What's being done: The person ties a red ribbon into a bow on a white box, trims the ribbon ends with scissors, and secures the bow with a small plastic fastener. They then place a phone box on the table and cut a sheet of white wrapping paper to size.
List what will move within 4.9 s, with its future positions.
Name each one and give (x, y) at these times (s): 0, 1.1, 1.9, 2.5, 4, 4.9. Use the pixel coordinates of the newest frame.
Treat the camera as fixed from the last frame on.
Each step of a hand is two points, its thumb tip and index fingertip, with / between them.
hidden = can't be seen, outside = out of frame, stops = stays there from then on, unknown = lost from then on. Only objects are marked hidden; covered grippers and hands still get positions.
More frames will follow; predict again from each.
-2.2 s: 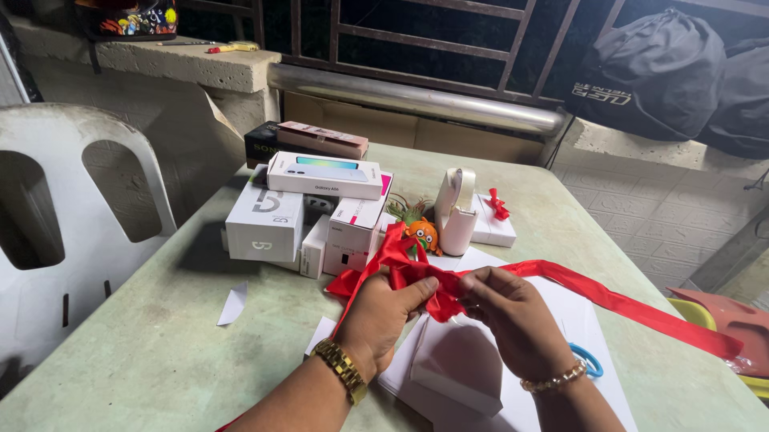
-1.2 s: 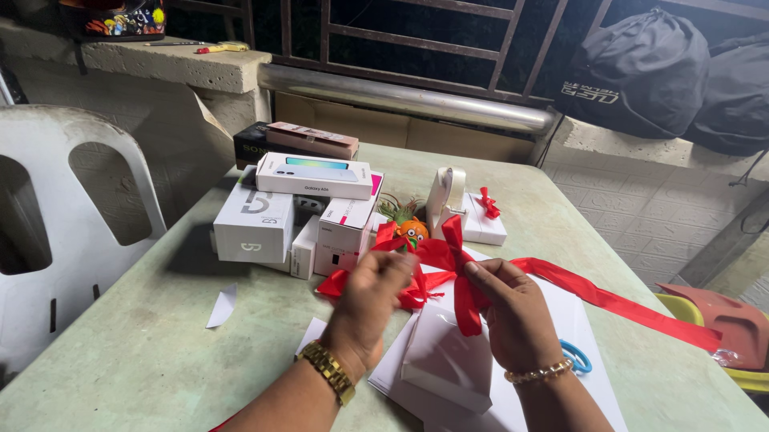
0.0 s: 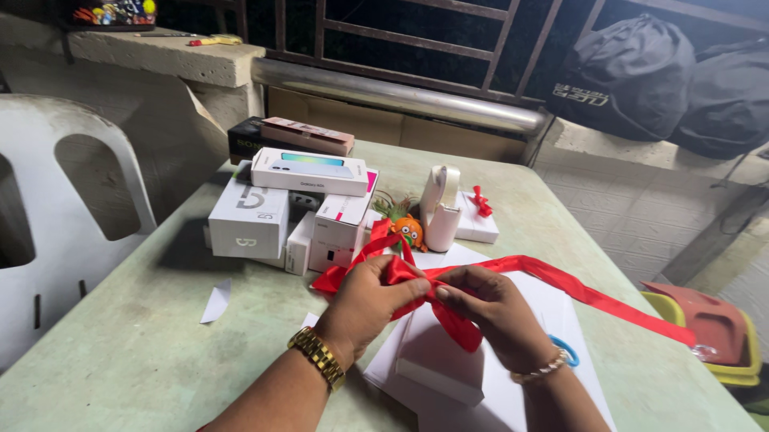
red ribbon bow: (433, 292) (386, 234) (399, 236) (399, 238) (414, 251) (413, 251)
blue-handled scissors: (561, 349) (552, 273) (460, 308) (462, 303) (471, 307) (473, 306)
left hand: (426, 283)/(423, 278) (375, 233)/(367, 227) (386, 237)/(381, 230) (387, 238)/(383, 232) (404, 252)/(405, 238) (403, 251)/(404, 241)
right hand: (445, 293)/(438, 289) (544, 291)/(522, 291) (458, 349)/(469, 358) (454, 345)/(471, 355) (476, 344)/(473, 351) (475, 340)/(469, 346)

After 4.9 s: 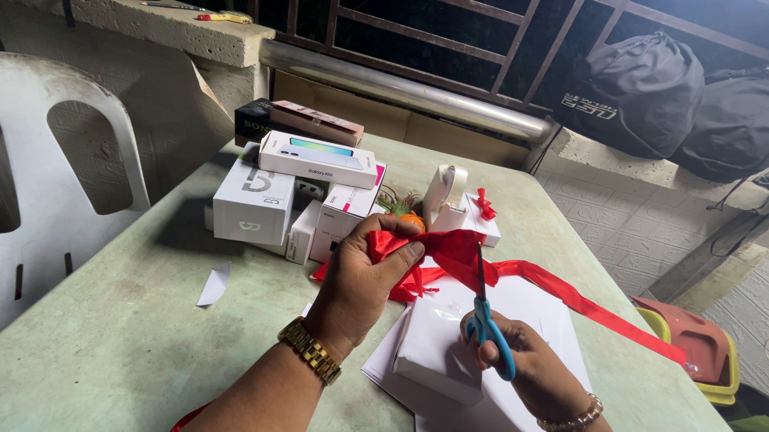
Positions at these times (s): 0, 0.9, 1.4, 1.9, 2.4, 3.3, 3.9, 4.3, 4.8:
red ribbon bow: (429, 247) (451, 266) (464, 274) (462, 275) (461, 273) (464, 276) (466, 277) (463, 275) (454, 281)
blue-handled scissors: (482, 307) (498, 294) (504, 290) (503, 287) (503, 283) (510, 288) (511, 288) (511, 288) (544, 288)
left hand: (418, 247)/(420, 237) (442, 272)/(446, 260) (461, 287)/(455, 278) (464, 291)/(456, 281) (461, 287)/(455, 280) (465, 291)/(457, 281) (465, 290)/(458, 280) (460, 290)/(454, 279) (447, 289)/(444, 265)
right hand: (481, 342)/(472, 348) (502, 324)/(477, 341) (501, 313)/(480, 336) (493, 308)/(476, 319) (490, 308)/(483, 331) (502, 308)/(482, 319) (502, 307)/(485, 316) (500, 305)/(485, 315) (507, 300)/(518, 273)

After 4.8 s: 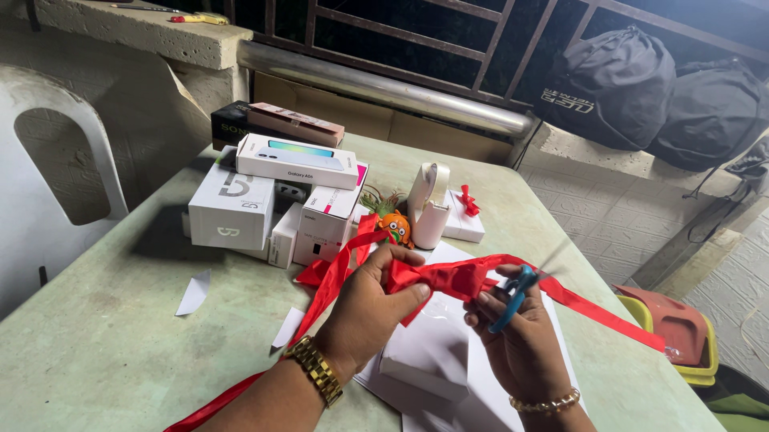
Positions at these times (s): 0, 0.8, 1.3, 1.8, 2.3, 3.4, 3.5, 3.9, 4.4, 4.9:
red ribbon bow: (435, 278) (425, 298) (427, 292) (444, 284) (450, 290) (396, 239) (400, 239) stops
blue-handled scissors: (524, 282) (509, 279) (525, 278) (499, 281) (502, 281) (457, 317) (456, 320) (452, 322) stops
left hand: (427, 287)/(424, 263) (420, 284)/(419, 284) (424, 277)/(419, 270) (435, 285)/(434, 279) (440, 315)/(443, 302) (391, 242)/(394, 239) (400, 246)/(405, 243) (402, 246)/(409, 243) (409, 253)/(414, 244) (404, 249)/(410, 238)
right hand: (488, 296)/(499, 268) (474, 307)/(488, 278) (499, 290)/(488, 275) (468, 304)/(482, 279) (473, 302)/(487, 281) (441, 365)/(451, 363) (440, 368)/(450, 367) (441, 369)/(450, 372) (442, 366)/(452, 372) (438, 360)/(457, 373)

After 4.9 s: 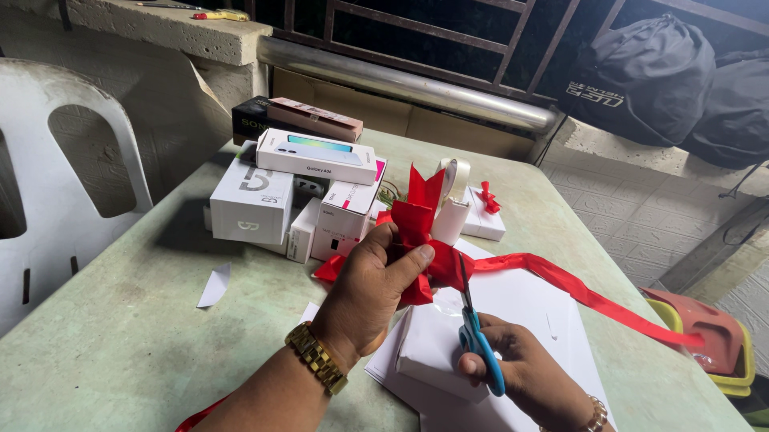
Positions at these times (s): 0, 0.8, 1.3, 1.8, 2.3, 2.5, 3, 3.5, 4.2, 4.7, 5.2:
red ribbon bow: (425, 238) (426, 236) (435, 259) (449, 266) (454, 267) (456, 267) (457, 267) (456, 266) (458, 268) (422, 258) (465, 315)
blue-handled scissors: (471, 317) (470, 317) (482, 310) (484, 312) (489, 299) (491, 294) (493, 292) (492, 289) (497, 288) (489, 314) hidden
left hand: (425, 248)/(431, 237) (426, 248)/(432, 236) (440, 264)/(447, 269) (451, 266)/(464, 278) (458, 267)/(473, 283) (458, 266)/(473, 289) (459, 268)/(474, 288) (459, 265)/(473, 288) (457, 272)/(468, 283) (430, 270)/(431, 270) (465, 317)/(457, 285)
right hand: (458, 362)/(477, 375) (455, 361)/(479, 376) (472, 350)/(464, 351) (471, 340)/(463, 345) (469, 335)/(468, 355) (472, 329)/(473, 354) (472, 326)/(471, 350) (467, 322)/(466, 338) (472, 314)/(464, 318) (502, 329)/(525, 325) (483, 304)/(477, 304)

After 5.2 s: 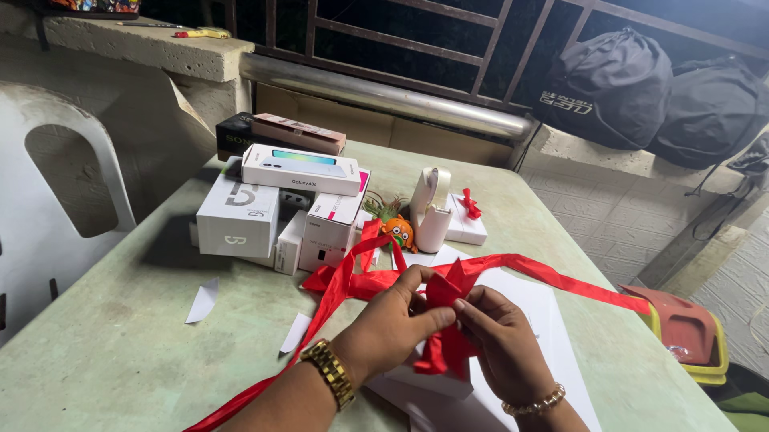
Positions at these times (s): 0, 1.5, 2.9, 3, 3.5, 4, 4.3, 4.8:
red ribbon bow: (447, 314) (476, 309) (439, 292) (439, 293) (440, 298) (459, 317) (459, 318) (464, 312)
left hand: (446, 316)/(439, 286) (446, 321)/(440, 326) (448, 302)/(448, 306) (448, 299)/(447, 309) (443, 299)/(447, 306) (458, 334)/(457, 339) (461, 337)/(457, 345) (443, 317)/(447, 302)
right hand: (463, 303)/(458, 304) (497, 284)/(491, 280) (448, 323)/(434, 318) (449, 326)/(432, 321) (462, 315)/(447, 319) (475, 296)/(467, 300) (472, 298)/(461, 299) (497, 284)/(472, 287)

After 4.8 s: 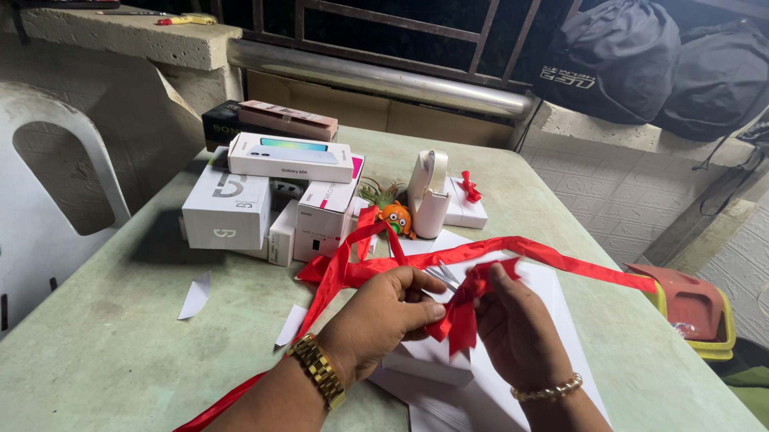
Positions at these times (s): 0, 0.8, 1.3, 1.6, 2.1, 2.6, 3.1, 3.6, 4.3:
red ribbon bow: (464, 302) (451, 301) (443, 297) (434, 289) (447, 311) (457, 270) (450, 297) (458, 307) (440, 275)
left hand: (441, 308)/(445, 293) (445, 287)/(449, 290) (428, 279)/(432, 275) (418, 273)/(407, 250) (441, 289)/(433, 272) (439, 266)/(445, 268) (437, 283)/(443, 280) (444, 289)/(448, 290) (437, 272)/(433, 257)
right hand: (497, 272)/(471, 276) (456, 304)/(445, 299) (480, 281)/(465, 278) (477, 285)/(462, 282) (461, 294)/(457, 290) (486, 276)/(489, 271) (470, 286)/(463, 273) (472, 286)/(460, 289) (462, 292)/(454, 294)

